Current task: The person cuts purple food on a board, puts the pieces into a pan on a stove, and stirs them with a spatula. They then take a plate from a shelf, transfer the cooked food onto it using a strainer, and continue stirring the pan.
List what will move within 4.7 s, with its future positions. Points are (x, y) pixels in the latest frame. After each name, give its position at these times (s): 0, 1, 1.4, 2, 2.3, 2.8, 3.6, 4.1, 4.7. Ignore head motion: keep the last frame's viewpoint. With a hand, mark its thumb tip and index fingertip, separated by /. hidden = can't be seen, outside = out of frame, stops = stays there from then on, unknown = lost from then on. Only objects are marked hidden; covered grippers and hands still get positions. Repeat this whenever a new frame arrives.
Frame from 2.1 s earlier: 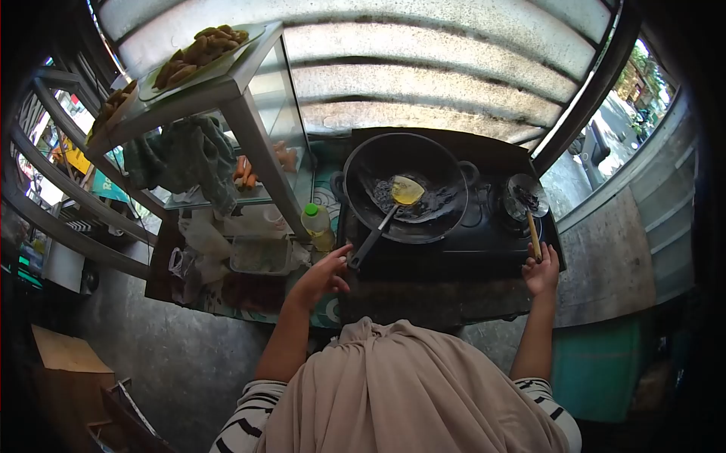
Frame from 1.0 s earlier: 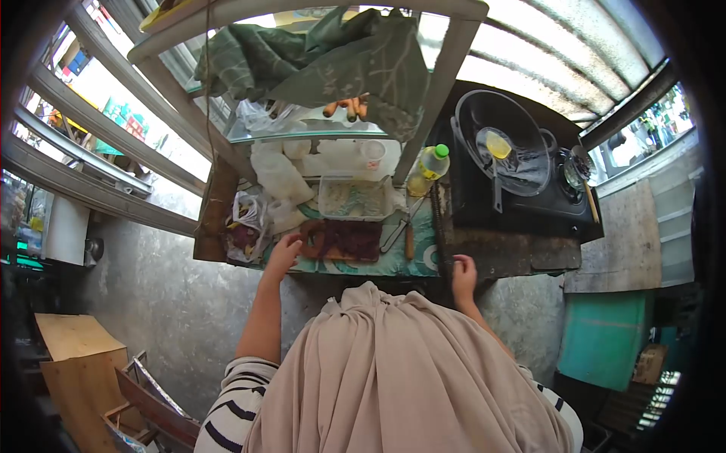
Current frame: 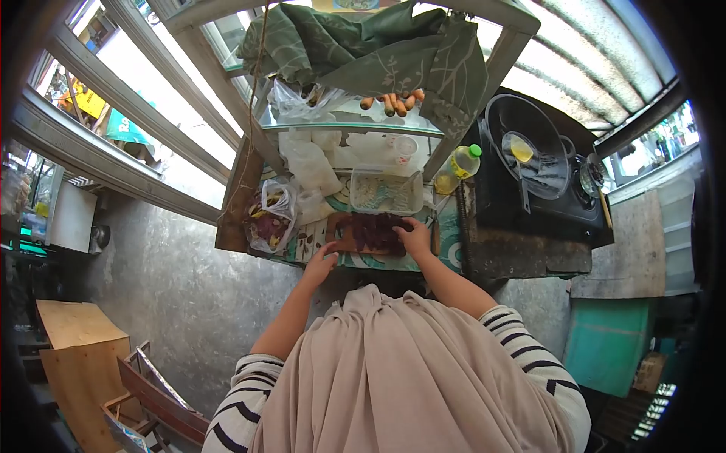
sliced purple food: (379, 231) (373, 230) (373, 230) (378, 227) (370, 231) (379, 227) (571, 176) (551, 164) (531, 165)
left hand: (336, 254)/(336, 243) (340, 240)/(340, 231) (348, 231)/(337, 211) (364, 235)/(355, 220) (354, 229)/(348, 222) (357, 215)/(352, 208) (572, 172)/(580, 164) (549, 146)/(549, 132) (364, 244)/(359, 236)
right hand: (395, 229)/(402, 222) (554, 162)/(555, 148) (537, 180)/(528, 174) (385, 244)/(406, 224) (389, 234)/(400, 224) (415, 224)/(412, 218) (571, 163)/(569, 155) (566, 157)/(559, 154) (586, 153)/(573, 144)

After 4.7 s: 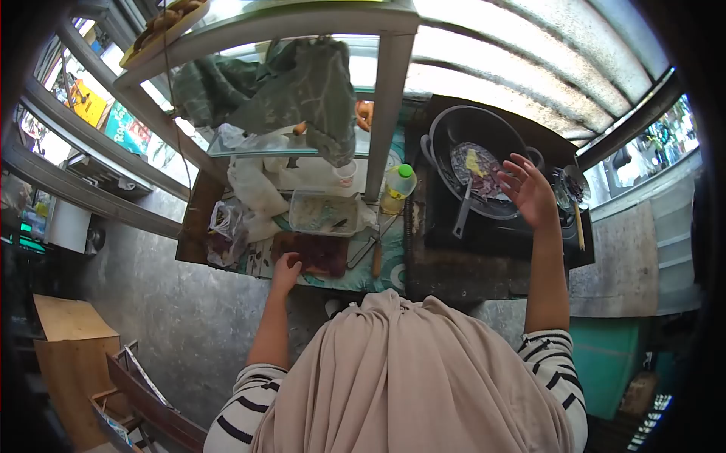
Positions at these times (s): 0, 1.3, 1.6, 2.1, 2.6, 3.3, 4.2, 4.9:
left hand: (299, 263)/(297, 255) (297, 253)/(295, 238) (283, 238)/(280, 231) (321, 274)/(326, 250) (298, 237)/(300, 228) (336, 224)/(335, 219) (333, 220)/(331, 218) (391, 264)/(392, 257)
right hand: (529, 166)/(514, 157) (451, 249)/(458, 240) (472, 256)/(475, 245) (337, 251)/(323, 252) (491, 165)/(481, 158) (571, 233)/(564, 218) (571, 227)/(564, 216) (405, 267)/(404, 256)

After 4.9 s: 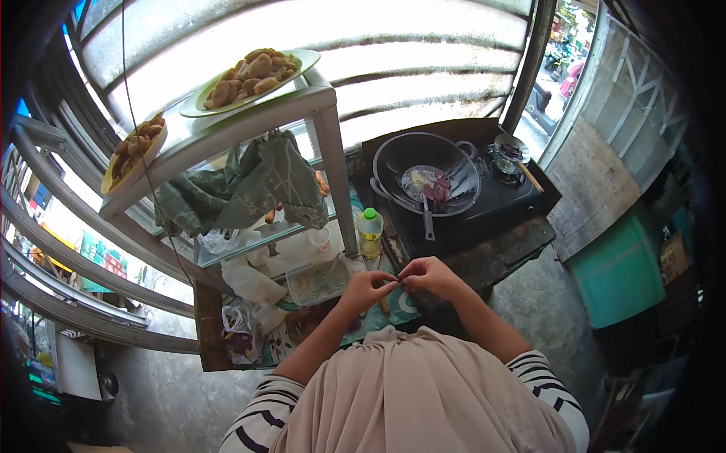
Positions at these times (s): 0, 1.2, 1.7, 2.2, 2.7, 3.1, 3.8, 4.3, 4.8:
metal spatula with black handle: (425, 202) (427, 190) (488, 188) (458, 190) (462, 191) (475, 195) (454, 185) (461, 185) (491, 175)
left hand: (395, 285)/(392, 281) (316, 315)/(319, 310) (346, 285)/(348, 280) (404, 271)/(403, 266) (396, 296)/(395, 291) (398, 302)/(396, 296) (401, 308)/(399, 302) (409, 299)/(406, 293) (415, 285)/(413, 280)
right hand: (406, 281)/(401, 275) (454, 206)/(447, 213) (535, 218)/(524, 197) (506, 213)/(500, 197) (508, 214)/(502, 202) (523, 214)/(517, 202) (503, 211)/(496, 198) (511, 204)/(504, 191) (541, 189)/(533, 178)

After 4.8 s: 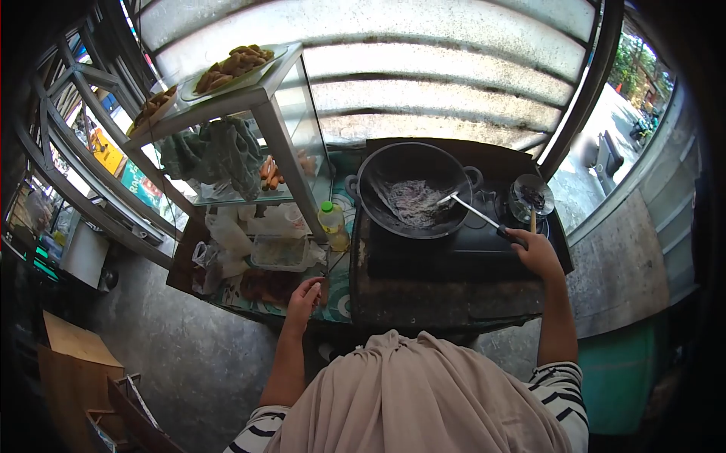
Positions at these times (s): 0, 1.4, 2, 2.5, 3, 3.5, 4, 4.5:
metal spatula with black handle: (473, 211) (424, 184) (425, 198) (436, 205) (424, 199) (431, 199) (446, 208) (445, 202)
right hand: (515, 247)/(509, 230) (458, 223)/(458, 206) (461, 240)/(460, 225) (472, 243)/(469, 228) (455, 237)/(454, 222) (459, 241)/(459, 226) (473, 250)/(470, 244) (465, 252)/(466, 242)

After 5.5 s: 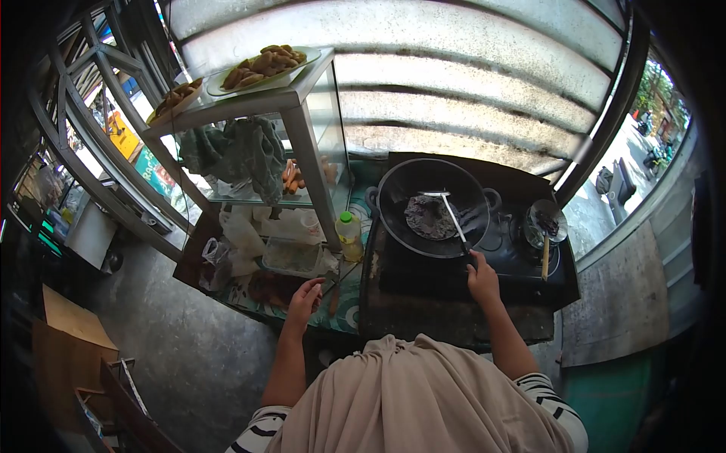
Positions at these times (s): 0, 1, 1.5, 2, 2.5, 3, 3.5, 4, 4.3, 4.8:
metal spatula with black handle: (453, 216) (446, 229) (441, 229) (439, 234) (439, 234) (439, 234) (439, 234) (445, 232) (455, 228) (475, 236)
left hand: (318, 286)/(323, 280) (317, 284)/(322, 280) (297, 282)/(303, 278) (238, 264)/(245, 261) (231, 265)/(236, 262) (256, 263)/(264, 258) (268, 266)/(277, 261) (311, 274)/(317, 269) (333, 287)/(338, 281) (347, 299)/(349, 292)
right hand: (471, 266)/(474, 251) (464, 283)/(468, 264) (440, 280)/(443, 265) (318, 307)/(316, 301) (295, 326)/(295, 322) (306, 340)/(313, 341) (334, 321)/(339, 321) (452, 289)/(466, 264) (462, 277)/(474, 259) (491, 282)/(487, 279)

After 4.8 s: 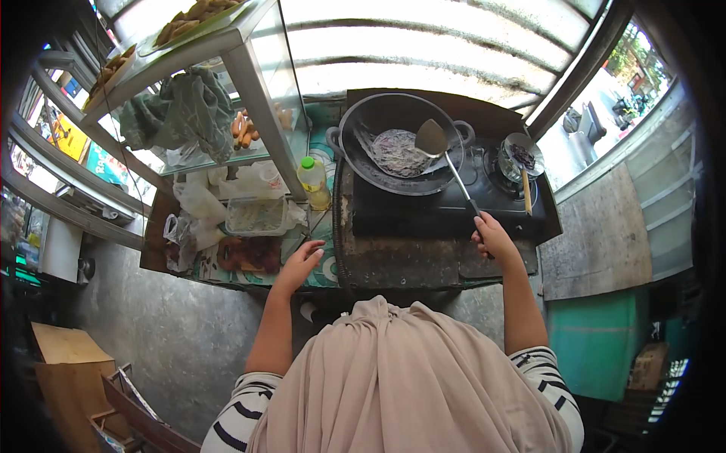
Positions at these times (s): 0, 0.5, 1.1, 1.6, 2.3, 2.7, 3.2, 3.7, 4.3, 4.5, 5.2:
metal spatula with black handle: (453, 170) (428, 159) (455, 148) (451, 152) (458, 170) (451, 177) (453, 161) (451, 165) (436, 172) (436, 158) (431, 171)
left hand: (322, 253)/(323, 245) (320, 259)/(321, 249) (308, 259)/(308, 250) (296, 263)/(300, 259) (299, 257)/(298, 257) (287, 263)/(290, 261) (283, 250)/(292, 259) (277, 248)/(289, 257) (281, 245)/(291, 256) stops
right hand: (476, 218)/(471, 216) (452, 210)/(450, 200) (466, 209)/(461, 207) (449, 226)/(452, 227) (454, 236)/(453, 243) (457, 240)/(455, 243) (465, 206)/(469, 187) (459, 208)/(464, 190) (445, 218)/(449, 202) (445, 213)/(447, 195) (444, 212)/(445, 198)

